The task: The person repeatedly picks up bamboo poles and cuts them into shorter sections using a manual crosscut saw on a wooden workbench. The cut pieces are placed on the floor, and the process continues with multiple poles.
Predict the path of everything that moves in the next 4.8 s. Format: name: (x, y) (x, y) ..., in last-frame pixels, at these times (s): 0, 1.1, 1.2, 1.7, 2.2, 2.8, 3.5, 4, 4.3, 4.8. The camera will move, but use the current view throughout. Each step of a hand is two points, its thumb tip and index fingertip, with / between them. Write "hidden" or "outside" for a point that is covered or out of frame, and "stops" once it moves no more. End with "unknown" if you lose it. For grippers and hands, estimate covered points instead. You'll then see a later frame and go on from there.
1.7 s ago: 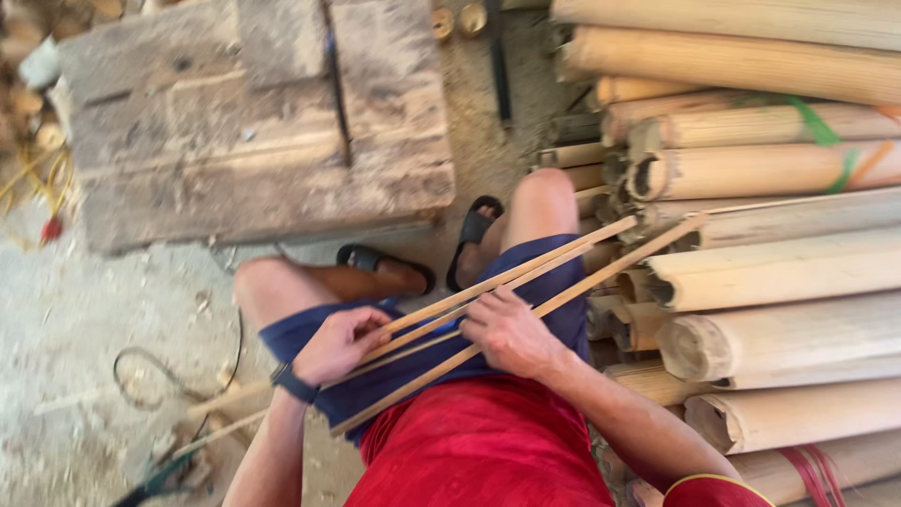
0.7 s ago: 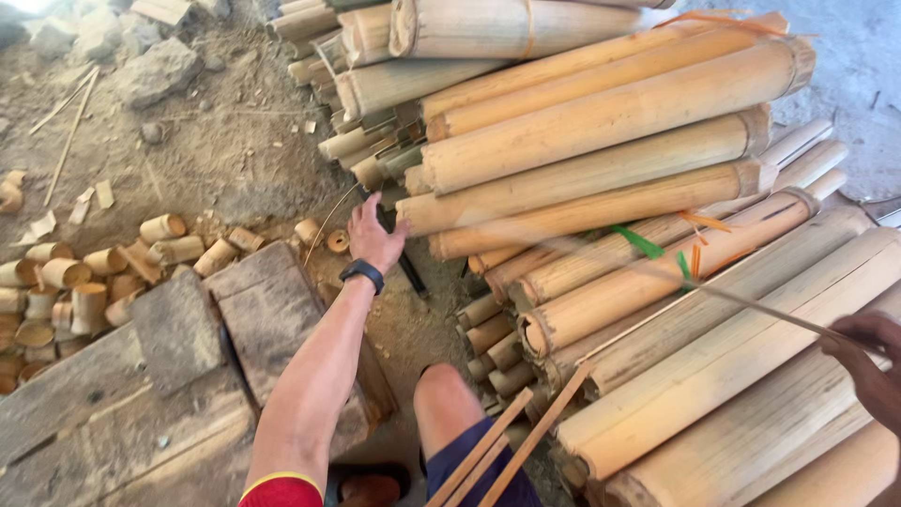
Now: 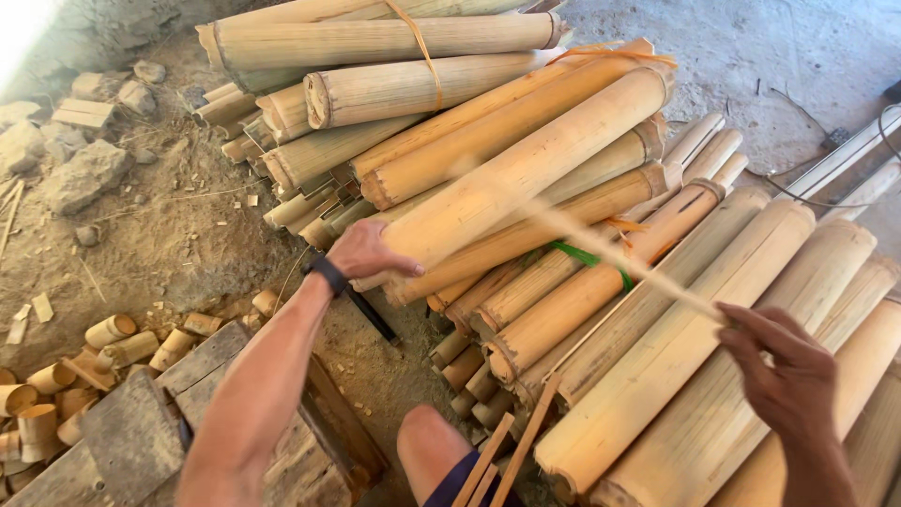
thick smooth yellow bamboo pole: (514, 176) outside outside outside outside outside (407, 471) (354, 414) (352, 399) (349, 390)
short flat bamboo measuring strip: (483, 486) (483, 486) (483, 486) (483, 486) outside outside (412, 424) (372, 360) (366, 352) (376, 332)
thin narrow bamboo measuring strip: (605, 251) (407, 488) (414, 485) outside outside stops
left hand: (416, 271)/(383, 253) outside outside outside outside outside outside (364, 432)/(307, 410) (353, 422)/(302, 401) (341, 430)/(293, 391)
right hand: (721, 333)/(725, 311) (447, 492)/(431, 485) (453, 491)/(437, 484) outside outside (449, 488)/(416, 490) (478, 453)/(422, 399) (432, 390)/(381, 340) (436, 379)/(385, 328) (431, 377)/(396, 316)

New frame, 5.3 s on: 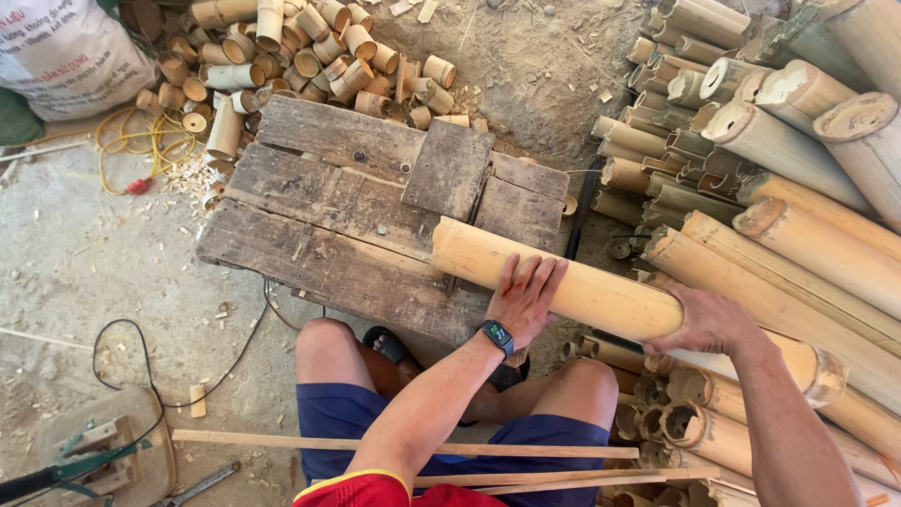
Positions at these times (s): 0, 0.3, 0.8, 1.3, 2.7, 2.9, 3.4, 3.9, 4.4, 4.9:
thick smooth yellow bamboo pole: (631, 310) (634, 309) (634, 312) (632, 306) (634, 293) (635, 296) (639, 301) (603, 367) (599, 373) (532, 381)
short flat bamboo measuring strip: (626, 279) hidden hidden hidden hidden hidden hidden hidden hidden (528, 339)
short bamboo ring offcut: hidden hidden hidden hidden (451, 239) (451, 240) (448, 250) (410, 295) (336, 225) hidden
left hand: (555, 319)/(561, 264) (543, 302)/(559, 254) (545, 298)/(565, 264) (549, 317)/(560, 259) (550, 289)/(568, 243) (556, 308)/(563, 248) (555, 314)/(572, 257) (396, 287)/(401, 268) (285, 212)/(338, 192) (396, 332)/(389, 308)
right hand: (652, 357)/(662, 294) (651, 362)/(669, 292) (659, 359)/(664, 303) (655, 360)/(675, 291) (661, 319)/(672, 290) (659, 304)/(679, 281) (657, 334)/(678, 288) (645, 405)/(664, 345) (653, 440)/(650, 374) (565, 416)/(603, 361)

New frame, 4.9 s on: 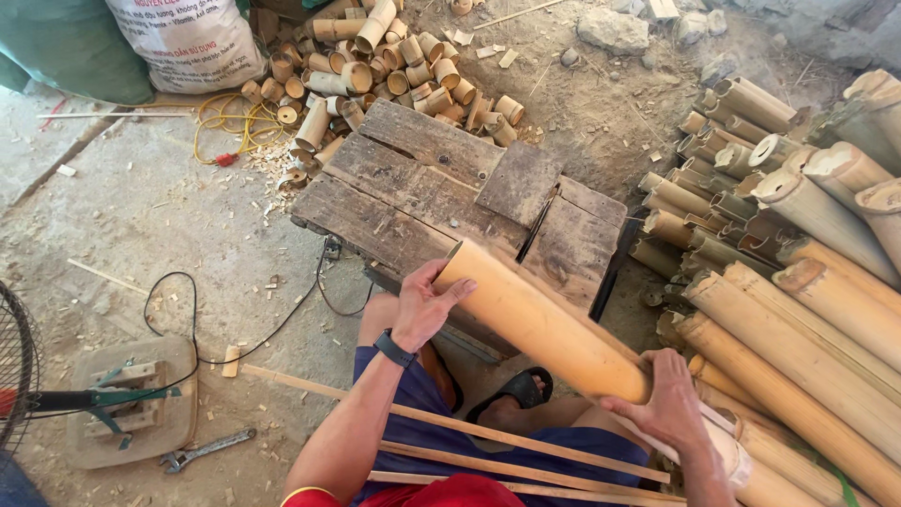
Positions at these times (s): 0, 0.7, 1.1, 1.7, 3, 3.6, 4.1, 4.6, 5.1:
thick smooth yellow bamboo pole: (584, 352) (594, 358) (615, 363) (686, 303) (618, 301) (624, 293) (633, 290) (638, 288) (641, 290)
short flat bamboo measuring strip: (580, 320) (577, 350) (597, 354) (663, 318) (642, 286) (637, 279) (656, 278) (662, 278) (666, 280)
left hand: (472, 283)/(468, 264) (448, 277)/(437, 265) (455, 287)/(443, 274) (669, 342)/(665, 280) (496, 231)/(498, 212) (499, 221)/(500, 206) (504, 203)/(506, 203) (510, 208)/(513, 201) (513, 199)/(513, 202)
right hand: (606, 397)/(646, 353) (566, 394)/(565, 389) (635, 371)/(621, 356) (726, 374)/(707, 286) (646, 352)/(667, 296) (646, 345)/(667, 285) (652, 334)/(687, 281) (667, 340)/(690, 289) (668, 341)/(688, 298)

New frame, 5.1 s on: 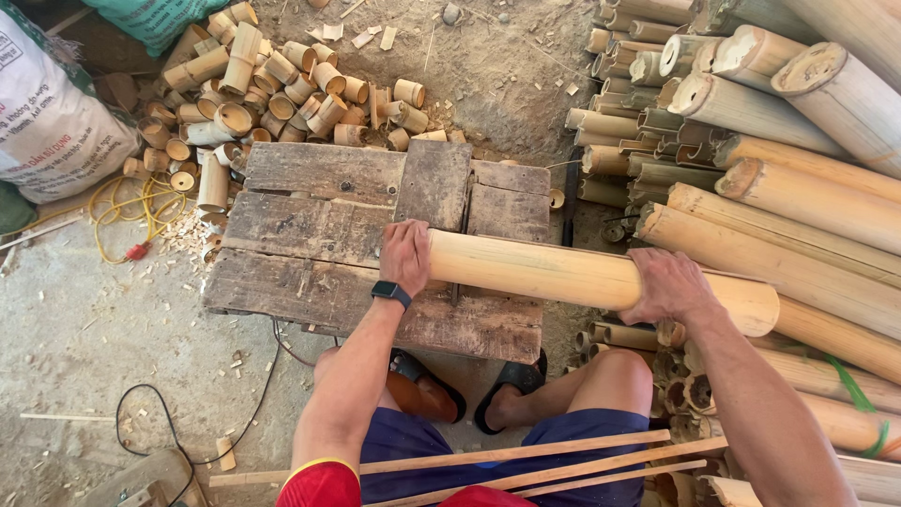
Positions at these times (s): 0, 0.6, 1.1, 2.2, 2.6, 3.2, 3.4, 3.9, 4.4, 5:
thick smooth yellow bamboo pole: (581, 277) (581, 273) (586, 269) (583, 273) (582, 264) (589, 262) (588, 263) (609, 342) (568, 384) (577, 347)
cup-shaped bamboo node offcut: hidden hidden hidden (434, 262) (432, 255) (431, 254) (433, 251) (409, 306) (386, 310) (217, 139)
left hand: (420, 229)/(425, 229) (422, 218)/(426, 223) (425, 216)/(428, 228) (426, 241)/(427, 232) (423, 219)/(425, 229) (420, 219)/(423, 228) (424, 213)/(422, 230) (403, 280)/(414, 281) (376, 282)/(394, 299) (324, 228)/(320, 212)
right hand: (625, 318)/(633, 264) (618, 313)/(630, 257) (616, 311)/(631, 245) (622, 314)/(622, 264) (606, 303)/(629, 241) (612, 286)/(626, 255) (613, 271)/(630, 252) (632, 337)/(629, 326) (622, 389)/(597, 382) (641, 368)/(619, 356)

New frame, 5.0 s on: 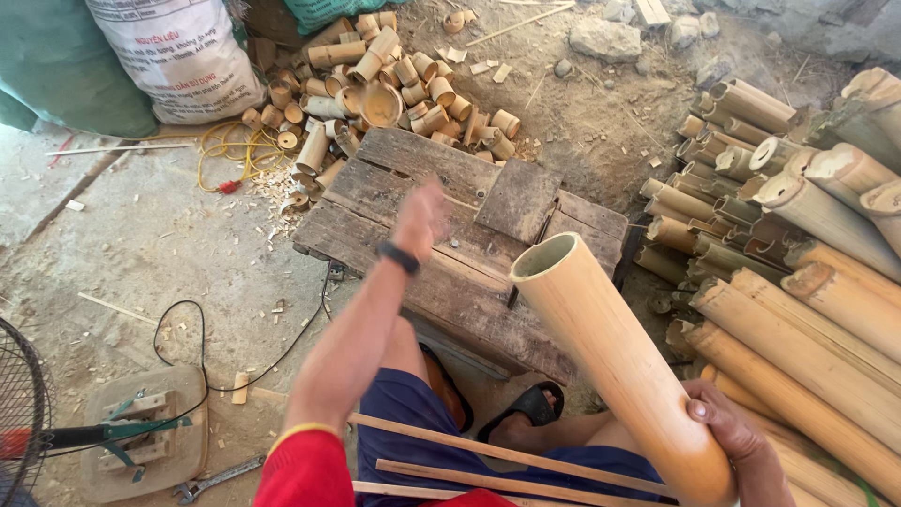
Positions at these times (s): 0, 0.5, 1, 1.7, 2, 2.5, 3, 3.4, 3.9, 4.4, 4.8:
thick smooth yellow bamboo pole: (626, 369) (480, 280) (263, 337) hidden hidden hidden hidden hidden (239, 167) stops
slimmer streaked orange bamboo pole: (802, 415) (802, 415) (802, 415) (802, 415) (802, 415) (802, 415) outside (874, 467) (616, 401) (608, 418) (617, 418)
short flat bamboo measuring strip: hidden (552, 286) (677, 320) outside outside outside outside outside (508, 480) (525, 463) outside
thin narrow bamboo measuring strip: (521, 499) (521, 499) (521, 499) (521, 499) (521, 499) (521, 499) (521, 499) (521, 499) (521, 499) (521, 499) outside
left hand: (441, 190)/(433, 180) (499, 361)/(495, 335) (272, 308)/(283, 315) (503, 273)/(507, 254) (668, 361)/(668, 344) (685, 320)/(652, 295) (726, 332)/(696, 322) (670, 354)/(663, 328) (432, 315)/(450, 286) (419, 347)/(432, 311) (428, 346)/(436, 314)
right hand: (690, 402)/(664, 391) (550, 303)/(546, 312) (642, 379)/(640, 390) outside outside outside outside outside (507, 494)/(509, 476) (552, 488)/(565, 457) outside

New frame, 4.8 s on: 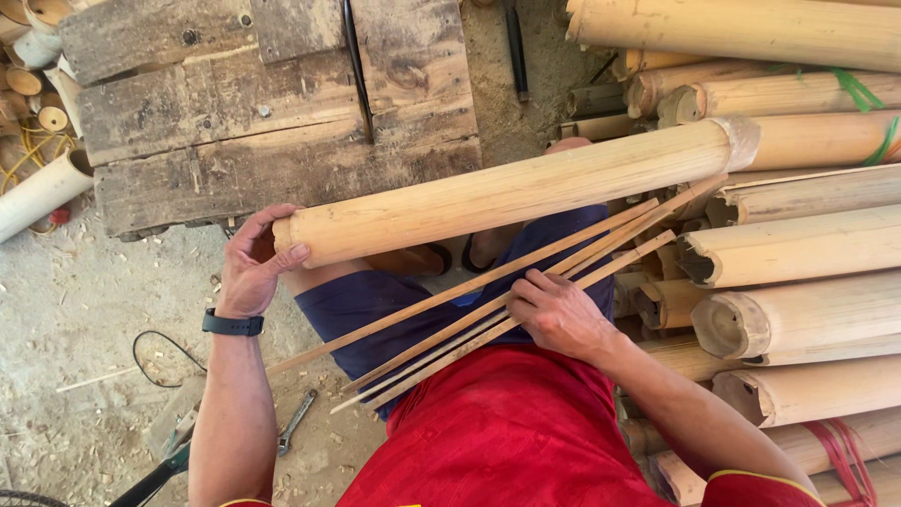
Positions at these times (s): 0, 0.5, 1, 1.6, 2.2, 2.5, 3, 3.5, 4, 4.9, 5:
slimmer streaked orange bamboo pole: (514, 192) (496, 184) (492, 188) (504, 192) (520, 182) (563, 145) (590, 79) (597, 74) (599, 66) (604, 59) (603, 55)
short flat bamboo measuring strip: (521, 318) (511, 197) (505, 230) (477, 293) stops
thin narrow bamboo measuring strip: (486, 327) (477, 189) (469, 231) (489, 203) (502, 175) (542, 124) (555, 48) (564, 40) (565, 35) hidden hidden
left hand: (304, 252)/(291, 213) (299, 250)/(296, 226) (292, 266)/(287, 232) (320, 250)/(317, 227) (333, 214)/(328, 206) (300, 145)/(278, 134) (489, 110)/(465, 52) (469, 79)/(458, 24) (502, 95)/(470, 31) (468, 79)/(456, 17) (473, 83)/(453, 20)
right hand: (522, 317)/(516, 307) (550, 186)/(522, 175) (558, 224)/(539, 211) (511, 200)/(517, 152) (537, 205)/(534, 133) (581, 160)/(573, 93) (575, 100)/(568, 24) (580, 86)/(582, 9) (604, 78)/(602, 14) (594, 77)/(606, 2) (593, 77)/outside

